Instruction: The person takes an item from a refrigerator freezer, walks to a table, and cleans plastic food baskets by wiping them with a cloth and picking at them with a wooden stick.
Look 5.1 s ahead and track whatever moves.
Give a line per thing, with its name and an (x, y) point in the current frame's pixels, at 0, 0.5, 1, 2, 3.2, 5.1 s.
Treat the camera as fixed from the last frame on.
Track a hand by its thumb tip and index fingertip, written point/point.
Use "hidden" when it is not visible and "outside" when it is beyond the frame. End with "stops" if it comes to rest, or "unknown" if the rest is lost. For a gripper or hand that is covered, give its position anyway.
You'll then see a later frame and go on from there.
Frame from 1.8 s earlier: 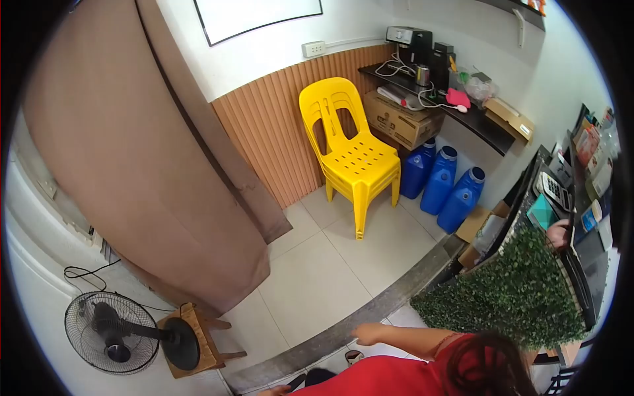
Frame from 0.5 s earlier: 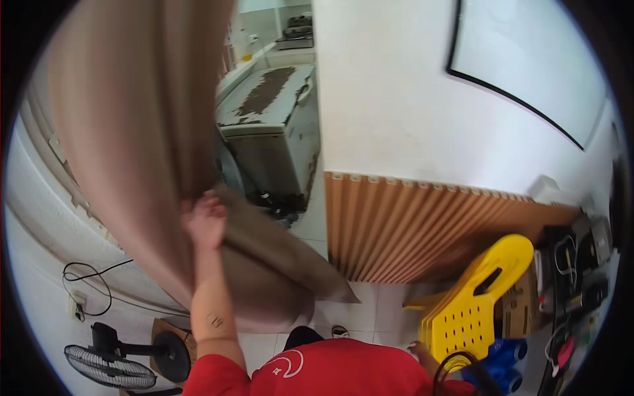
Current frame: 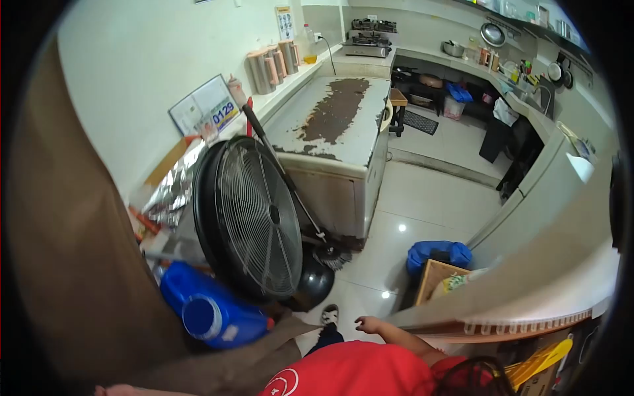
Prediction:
brown curtain: (69, 257) (79, 191) hidden hidden hidden (571, 90)
freezer door: (550, 173) (550, 173) (550, 173) (550, 173) (581, 215) (525, 118)
right hand: (362, 330)/(361, 323) (379, 259)/(380, 258) (423, 267)/(421, 270) (498, 158)/(504, 157) (593, 159)/(596, 161) (503, 199)/(499, 202)

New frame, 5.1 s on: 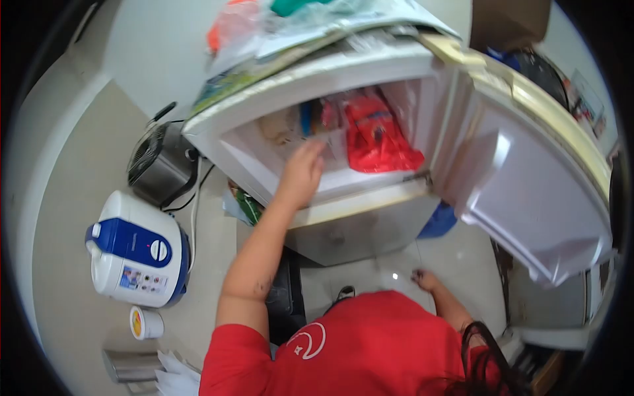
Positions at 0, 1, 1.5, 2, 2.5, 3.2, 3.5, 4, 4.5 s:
yellow ice pop: hidden hidden hidden hidden hidden hidden hidden (259, 169) (279, 239)
left hand: (318, 166)/(322, 149) (290, 126)/(285, 124) (289, 104)/(291, 100) (302, 123)/(291, 117) (287, 126)/(283, 121) (284, 126)/(284, 124) (274, 131)/(275, 129) (245, 202)/(249, 195) (237, 264)/(248, 265)
right hand: (413, 267)/(414, 267) (404, 282)/(406, 280) (443, 343)/(445, 339) (407, 293)/(409, 292) (416, 317)/(417, 319) (427, 324)/(425, 324) (421, 339)/(421, 340) (431, 315)/(434, 313) (323, 226)/(315, 207)

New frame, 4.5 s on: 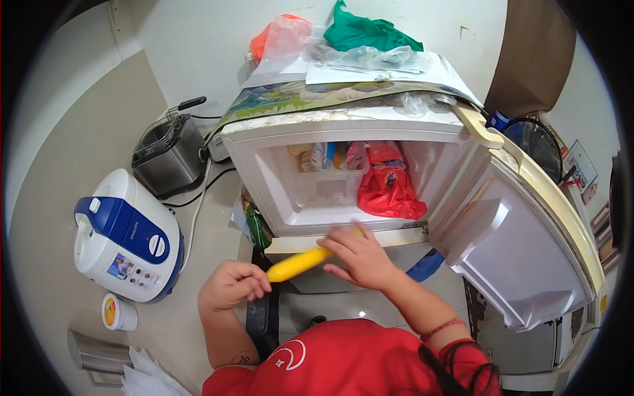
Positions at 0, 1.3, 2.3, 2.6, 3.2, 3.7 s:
freezer door: (523, 243) (523, 243) (523, 243) (523, 243) (526, 245) (522, 339)
yellow ice pop: (297, 263) (348, 303) (264, 342) (258, 324) outside hidden
yellow ice pop half: hidden (376, 312) (306, 164) (307, 169) stops
left hand: (253, 280)/(265, 283) (315, 275)/(315, 270) (245, 351)/(236, 328) (236, 332)/(235, 310) outside unknown
right hand: (340, 258)/(338, 239) (378, 315)/(385, 302) (303, 162)/(308, 161) (310, 176)/(310, 165) (589, 247)/(591, 243) unknown

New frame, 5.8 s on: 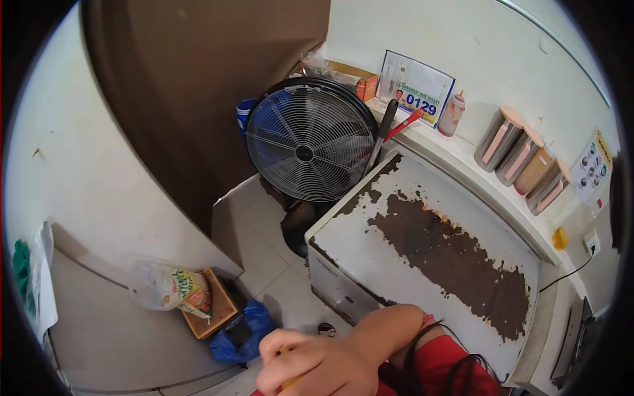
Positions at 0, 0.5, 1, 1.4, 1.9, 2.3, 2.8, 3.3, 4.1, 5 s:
yellow ice pop: hidden hidden (178, 143) (168, 137) (200, 92) (185, 75) (169, 94) (155, 114) hidden hidden

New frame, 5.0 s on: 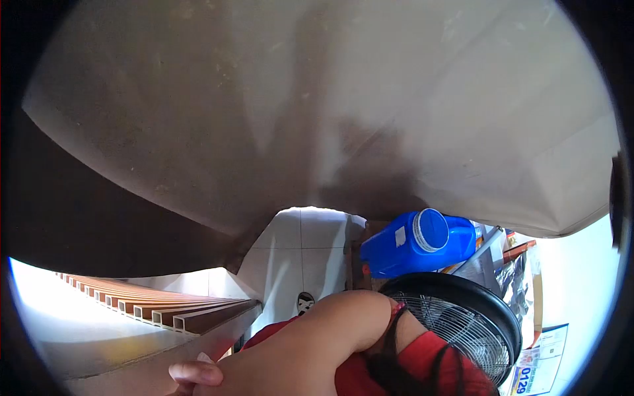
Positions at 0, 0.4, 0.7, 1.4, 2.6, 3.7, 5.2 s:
brown curtain: (307, 114) (307, 114) (307, 114) (307, 114) (416, 154) (361, 195) (361, 195)
yellow ice pop: hidden hidden hidden (355, 196) (442, 57) (257, 63) (362, 55)
left hand: outside/(174, 395) outside outside (137, 265)/(72, 293) (217, 198)/(210, 193) (252, 67)/(251, 68) (361, 59)/(363, 57)
right hand: (340, 370)/outside (282, 383)/outside outside (323, 237)/(324, 221) (440, 55)/(451, 57) (314, 8)/(305, 8) outside

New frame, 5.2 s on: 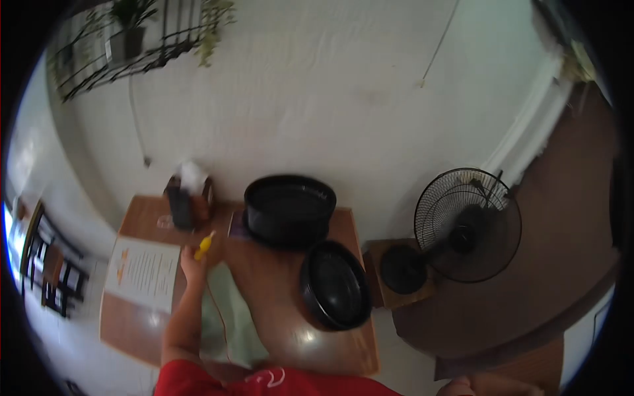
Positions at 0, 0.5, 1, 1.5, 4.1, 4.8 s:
yellow ice pop: (203, 247) (216, 226) (213, 231) stops
black plastic food basket: (290, 195) (290, 195) (290, 195) (290, 195) (285, 191) (228, 301)
left hand: (206, 250)/(200, 243) (221, 243)/(209, 222) (218, 257)/(209, 238) (230, 317)/(233, 299) unknown

